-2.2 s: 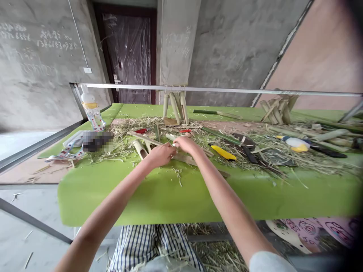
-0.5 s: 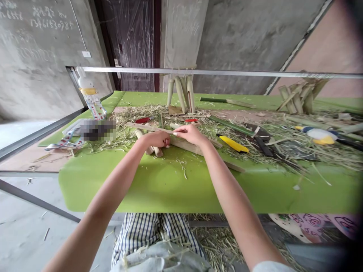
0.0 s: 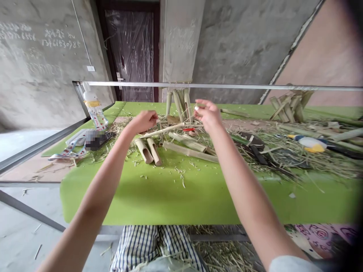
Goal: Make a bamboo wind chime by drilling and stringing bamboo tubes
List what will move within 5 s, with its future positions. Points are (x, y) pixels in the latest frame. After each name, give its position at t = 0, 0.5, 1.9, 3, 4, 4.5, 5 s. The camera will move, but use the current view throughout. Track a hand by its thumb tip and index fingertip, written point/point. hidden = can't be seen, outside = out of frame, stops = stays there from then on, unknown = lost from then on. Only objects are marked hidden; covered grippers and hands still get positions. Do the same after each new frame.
bamboo wind chime with twine: (162, 142) (164, 137) (160, 137) (152, 147) stops
left hand: (154, 121)/(157, 122) (161, 76)/(165, 80) (160, 88)/(162, 87) (140, 125)/(145, 125) (141, 132)/(143, 130) (143, 128)/(148, 124) unknown
right hand: (196, 109)/(196, 102) (190, 89)/(190, 82) (187, 101)/(186, 90) (143, 130)/(142, 133) (146, 133)/(143, 129) (153, 122)/(154, 127) (162, 114)/(162, 120)

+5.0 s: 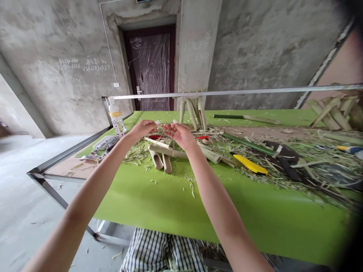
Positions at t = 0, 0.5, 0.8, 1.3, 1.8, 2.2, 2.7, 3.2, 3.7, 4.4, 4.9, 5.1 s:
right hand: (172, 122)/(172, 127) (174, 121)/(173, 122) (175, 122)/(174, 123) (167, 130)/(165, 127) (165, 133)/(162, 131) (168, 132)/(166, 132) (169, 131)/(164, 131) (167, 132)/(164, 134) (169, 127)/(171, 129) (171, 136)/(170, 137) (173, 129)/(174, 131) (176, 129)/(177, 131)

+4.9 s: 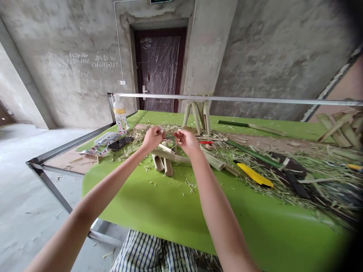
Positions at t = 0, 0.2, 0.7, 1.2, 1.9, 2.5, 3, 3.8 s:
left hand: (161, 133)/(163, 136) (160, 133)/(162, 136) (160, 139)/(161, 141) (161, 137)/(156, 133) (163, 151)/(169, 146) (167, 137)/(170, 136) (172, 147)/(181, 133) (170, 130)/(171, 129)
right hand: (177, 131)/(178, 133) (181, 132)/(182, 133) (182, 135)/(181, 137) (175, 130)/(174, 139) (174, 137)/(172, 138) (170, 155)/(168, 147) (175, 143)/(172, 138) (172, 142)/(170, 141)

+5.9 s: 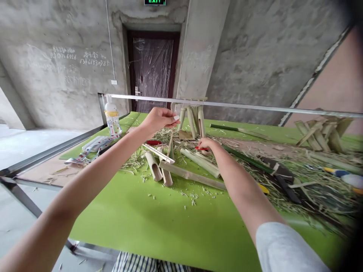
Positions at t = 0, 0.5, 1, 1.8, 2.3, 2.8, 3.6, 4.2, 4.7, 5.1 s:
bamboo wind chime with twine: (167, 165) (167, 167) (166, 167) (165, 167) (166, 165) (176, 150) (201, 113) (199, 126) (211, 120) (219, 124)
red-handled scissors: hidden (205, 129) (189, 129) (196, 131) (228, 164) stops
left hand: (178, 120)/(180, 121) (172, 122)/(171, 121) (175, 122)/(175, 121) (159, 115)/(159, 115) (153, 159)/(163, 148) (161, 144)/(161, 143) (214, 52)/(220, 45) (219, 55)/(227, 43) (226, 44)/(240, 33) (245, 8)/outside

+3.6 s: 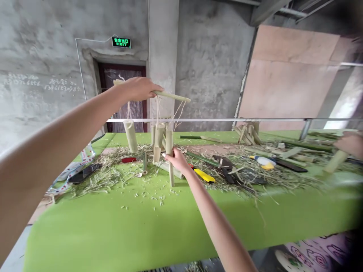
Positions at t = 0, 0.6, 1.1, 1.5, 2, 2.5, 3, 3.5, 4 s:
bamboo wind chime with twine: (155, 132) (153, 142) (158, 137) (157, 140) (155, 141) (153, 141) (142, 140) (129, 130) (114, 142)
single slant-cut bamboo tube: (172, 170) (172, 170) (172, 170) (172, 170) (172, 170) (172, 170) (171, 169) (170, 168) (187, 166)
left hand: (155, 96)/(159, 91) (155, 99)/(161, 92) (155, 96)/(164, 89) (156, 84)/(162, 76) (153, 103)/(158, 97) (154, 98)/(158, 94) (144, 94)/(148, 86) (130, 85)/(130, 75) (99, 87)/(103, 73)
right hand: (163, 155)/(165, 152) (199, 117)/(198, 109) (182, 141)/(183, 128) (189, 149)/(185, 137) (181, 162)/(181, 154) (174, 163)/(175, 156) (161, 161)/(158, 156) (176, 178)/(177, 172) (197, 162)/(200, 154)

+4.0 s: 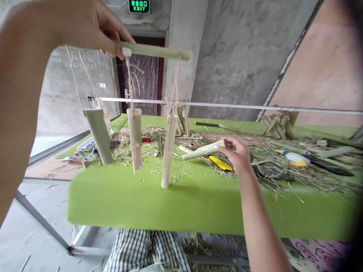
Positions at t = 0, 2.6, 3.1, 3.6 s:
bamboo wind chime with twine: (135, 117) (170, 143) stops
single slant-cut bamboo tube: (204, 150) (188, 170) stops

